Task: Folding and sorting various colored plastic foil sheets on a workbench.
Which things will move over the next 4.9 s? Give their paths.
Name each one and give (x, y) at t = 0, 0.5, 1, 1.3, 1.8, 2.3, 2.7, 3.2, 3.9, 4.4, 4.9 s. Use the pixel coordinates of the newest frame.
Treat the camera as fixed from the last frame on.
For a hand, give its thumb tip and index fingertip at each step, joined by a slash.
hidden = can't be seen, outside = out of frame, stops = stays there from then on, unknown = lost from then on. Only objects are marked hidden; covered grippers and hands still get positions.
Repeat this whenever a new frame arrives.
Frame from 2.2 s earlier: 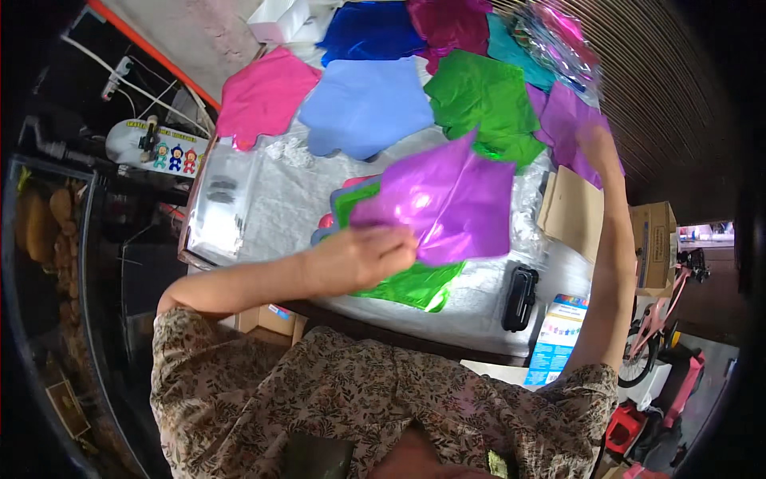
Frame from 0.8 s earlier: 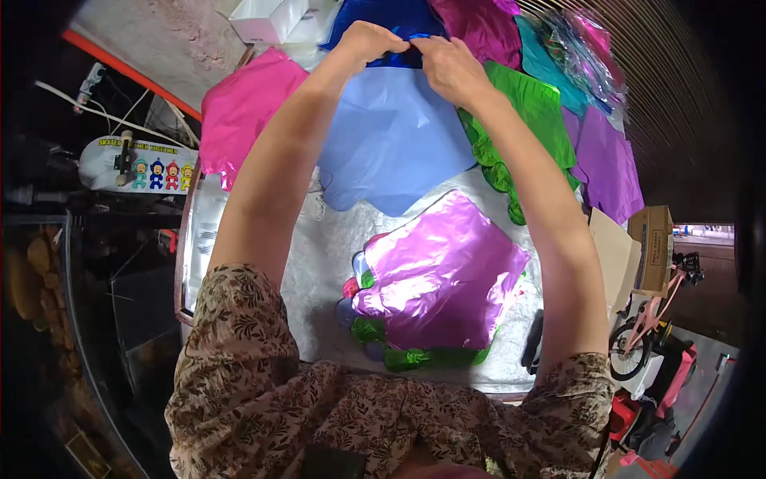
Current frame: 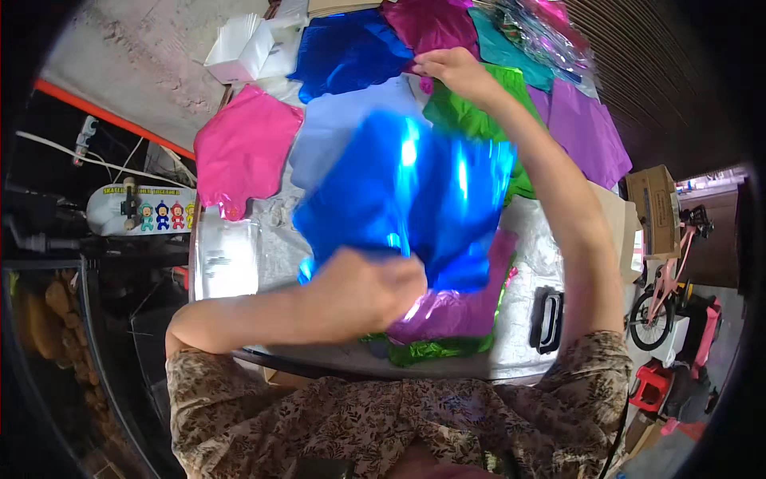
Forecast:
dark blue foil sheet: (407, 204) (401, 280) (415, 280) stops
magenta foil sheet: (431, 26) (431, 26) (444, 45) (444, 48) (421, 48) (422, 95) (422, 190) (433, 291) stops
teal foil sheet: (505, 50) (505, 50) (505, 50) (505, 50) (505, 50) (505, 50) (505, 50) (505, 50) (505, 50) (535, 69) (504, 57)
left hand: (405, 301)/(403, 292) (442, 63)/(440, 57) (432, 44)/(424, 38) (436, 34)/(422, 37) (428, 2)/(420, 2) outside (383, 220)/(406, 212) (406, 314)/(409, 302) (519, 75)/(519, 69) (526, 62)/(515, 52) (540, 37)/(537, 36)
right hand: (418, 67)/(405, 59) (440, 306)/(419, 262) (456, 273)/(436, 230) (466, 61)/(461, 39) (438, 49)/(441, 36) (441, 44)/(448, 36) (541, 151)/(532, 111) (454, 301)/(438, 268) (561, 209)/(559, 176) (558, 80)/(552, 67) (502, 64)/(503, 59)

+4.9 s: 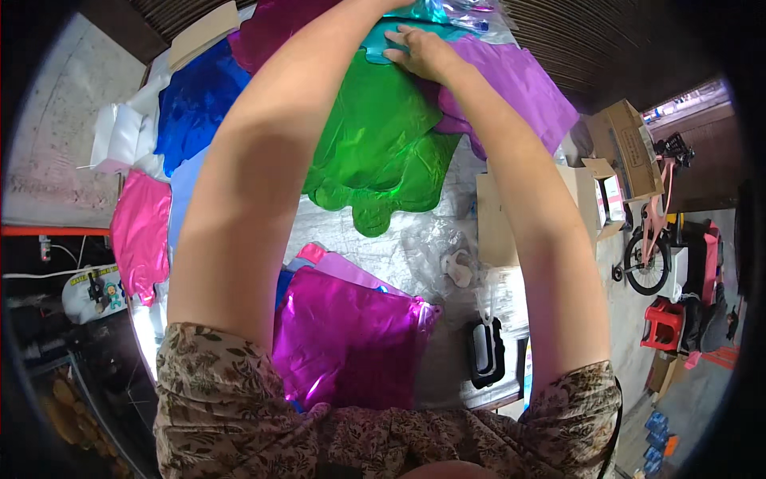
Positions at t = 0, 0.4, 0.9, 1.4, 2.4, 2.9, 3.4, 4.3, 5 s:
dark blue foil sheet: (284, 287) (284, 287) (284, 287) (284, 287) (284, 287) (271, 271) (270, 303) (265, 387) (265, 387)
magenta foil sheet: (349, 339) (349, 339) (349, 339) (349, 339) (349, 339) (285, 306) (291, 322) (273, 427) (273, 427)
teal foil sheet: (389, 34) (448, 24) (346, 2) (313, 447) (359, 350) (346, 370) (348, 368) (355, 361) (383, 364)
left hand: outside (427, 29)/(425, 26) outside (293, 371)/(289, 368) (249, 315)/(238, 293) (298, 300)/(240, 258) (289, 313)/(270, 270) (307, 368)/(277, 337) (290, 350)/(262, 316)
right hand: (385, 44)/(390, 36) (397, 59)/(408, 50) (376, 52)/(381, 32) (479, 66)/(431, 91) (417, 296)/(416, 270) (406, 315)/(407, 307) (399, 314)/(400, 303) (416, 312)/(418, 292) (451, 323)/(454, 303)

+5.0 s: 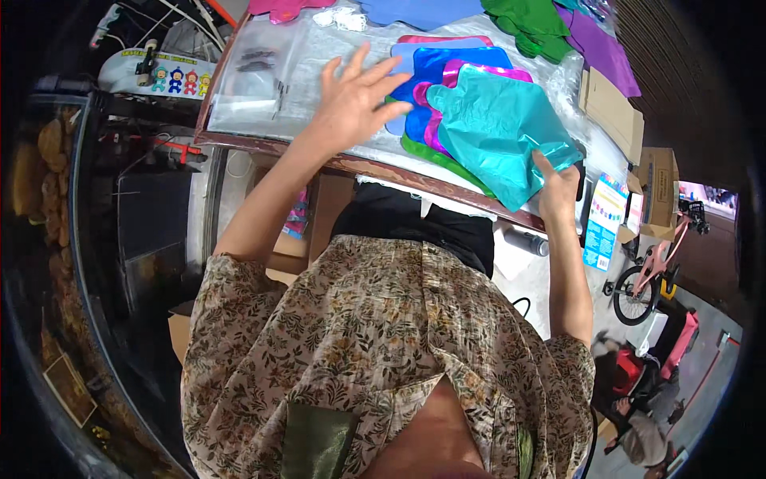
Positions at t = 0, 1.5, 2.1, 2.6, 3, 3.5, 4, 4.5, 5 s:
light purple foil sheet: hidden hidden hidden hidden hidden (433, 95) (418, 92) (433, 157) (433, 157)
dark blue foil sheet: (437, 66) (437, 66) (436, 73) (436, 73) (434, 71) (482, 64) (442, 66) (431, 75) (431, 76)
left hand: (403, 113)/(400, 70) (431, 141)/(431, 115) (409, 85)/(413, 67) (418, 106)/(410, 69) (421, 104)/(407, 81) (452, 78)/(451, 82) (413, 83)/(417, 69) (405, 107)/(401, 84) (413, 107)/(413, 94)

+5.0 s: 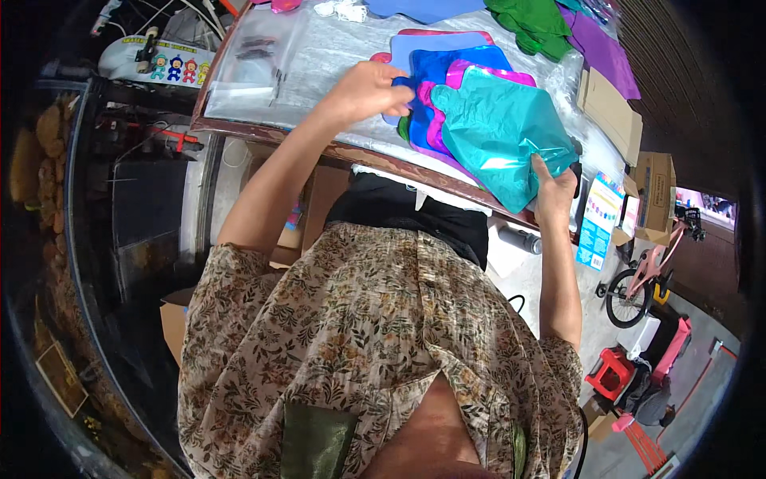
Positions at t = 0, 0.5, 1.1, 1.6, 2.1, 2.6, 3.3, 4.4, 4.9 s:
dark blue foil sheet: (433, 69) (437, 64) (451, 61) (451, 61) (451, 61) (451, 61) hidden hidden hidden
magenta foil sheet: (455, 74) (455, 74) (455, 74) (455, 74) (455, 74) (455, 74) (489, 157) (455, 34) (470, 39)
teal foil sheet: (503, 134) (503, 132) (505, 134) (510, 138) (498, 135) (475, 115) (452, 90) (454, 95) (465, 102)
green foil sheet: (403, 127) (403, 127) (403, 127) (403, 127) (403, 127) (403, 127) hidden (499, 159) (497, 169)
pale blue foil sheet: (413, 44) (413, 44) (413, 44) (412, 58) (419, 61) (433, 60) hidden hidden hidden
left hand: (414, 100)/(414, 87) (416, 74)/(397, 78) (396, 92)/(391, 44) (398, 91)/(396, 50) (396, 91)/(395, 52) (386, 122)/(400, 54) (389, 107)/(399, 35) (418, 62)/(397, 33) (431, 65)/(411, 33)
right hand: (535, 157)/(537, 149) (535, 154)/(537, 145) (539, 155)/(540, 148) (542, 163)/(544, 157) (532, 152)/(537, 146) (529, 163)/(557, 120) (507, 131)/(534, 96) (520, 136)/(527, 94) (520, 142)/(526, 96)

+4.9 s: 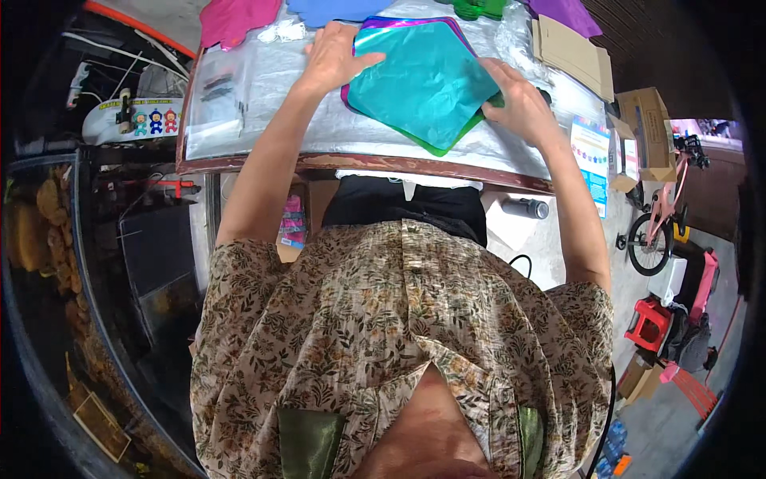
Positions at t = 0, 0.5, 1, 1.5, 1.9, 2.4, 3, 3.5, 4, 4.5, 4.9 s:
magenta foil sheet: (407, 22) (404, 22) (385, 24) (345, 51) (404, 18) (404, 20) (399, 26) (394, 33) hidden hidden hidden
green foil sheet: (455, 139) (435, 149) (432, 140) (432, 140) (418, 132) (418, 136) (417, 151) hidden hidden hidden hidden
left hand: (381, 58)/(354, 33) (354, 23)/(357, 13) (341, 42)/(344, 27) (334, 60)/(330, 37) (369, 114)/(351, 41) (360, 108)/(352, 38) (340, 90)/(348, 58) (397, 150)/(397, 138) (396, 127)/(391, 119) (356, 44)/(363, 26) (356, 40)/(357, 24)
right hand: (488, 108)/(480, 61) (495, 118)/(494, 75) (501, 115)/(491, 66) (500, 105)/(487, 61) (494, 84)/(493, 50) (491, 92)/(497, 63) (487, 103)/(491, 72) (494, 102)/(489, 67) (490, 92)/(487, 55) (496, 98)/(492, 69) (498, 100)/(494, 74)

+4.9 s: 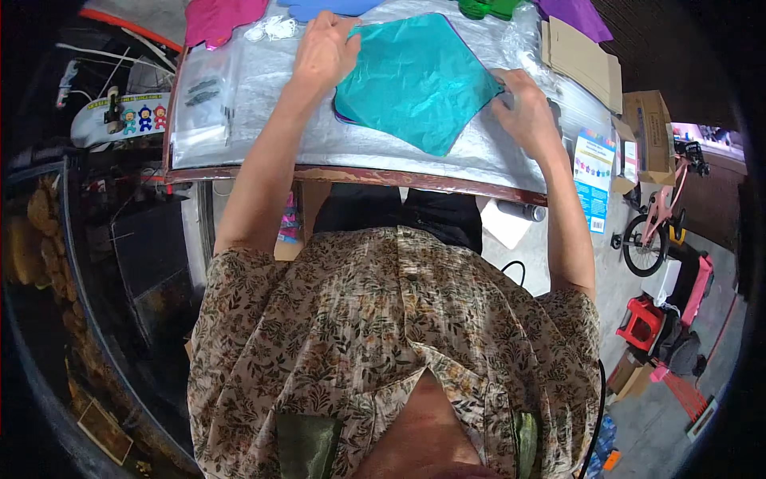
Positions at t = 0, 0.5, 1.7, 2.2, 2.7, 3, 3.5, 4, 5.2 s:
left hand: (354, 36)/(356, 19) (371, 125)/(368, 113) (362, 127)/(348, 101) (362, 123)/(347, 98) (364, 126)/(349, 108) (360, 119)/(345, 104) (328, 57)/(336, 48) (330, 64)/(335, 55) (331, 62)/(340, 50)
right hand: (499, 102)/(496, 75) (483, 51)/(481, 47) (499, 88)/(495, 64) (498, 89)/(493, 64) (498, 90)/(493, 67) (502, 91)/(496, 67) (501, 91)/(495, 68) (499, 90)/(493, 69) (476, 43)/(468, 40)

